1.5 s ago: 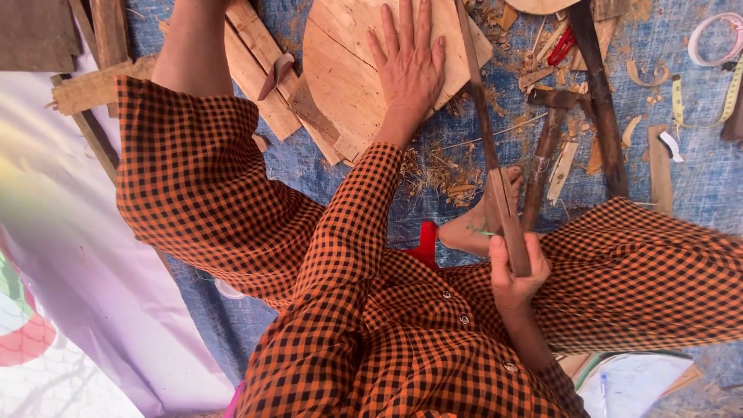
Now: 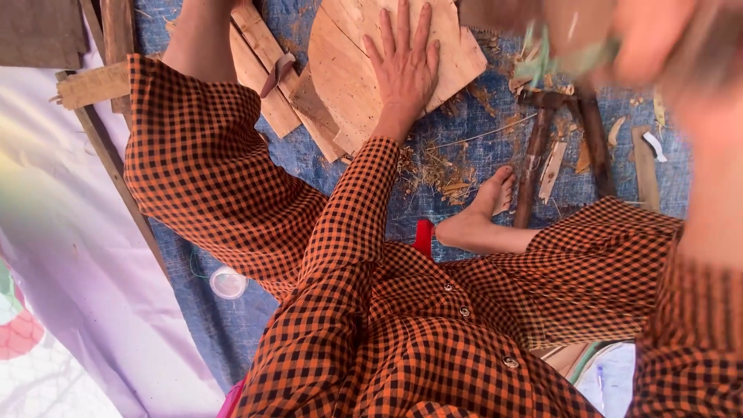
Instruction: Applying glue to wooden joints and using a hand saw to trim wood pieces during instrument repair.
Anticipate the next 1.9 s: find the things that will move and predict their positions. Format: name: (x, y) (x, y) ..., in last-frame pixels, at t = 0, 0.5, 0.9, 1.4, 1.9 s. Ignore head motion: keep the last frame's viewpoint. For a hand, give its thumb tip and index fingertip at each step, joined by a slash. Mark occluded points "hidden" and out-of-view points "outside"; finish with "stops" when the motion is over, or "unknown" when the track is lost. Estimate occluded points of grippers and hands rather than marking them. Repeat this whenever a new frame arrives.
hand saw with wooden handle: (575, 29) (486, 117) (489, 132) (484, 82) (479, 107)
right hand: (664, 60)/(596, 18) (478, 160)/(482, 164) (479, 174)/(481, 171) (480, 132)/(483, 138) (468, 156)/(472, 160)

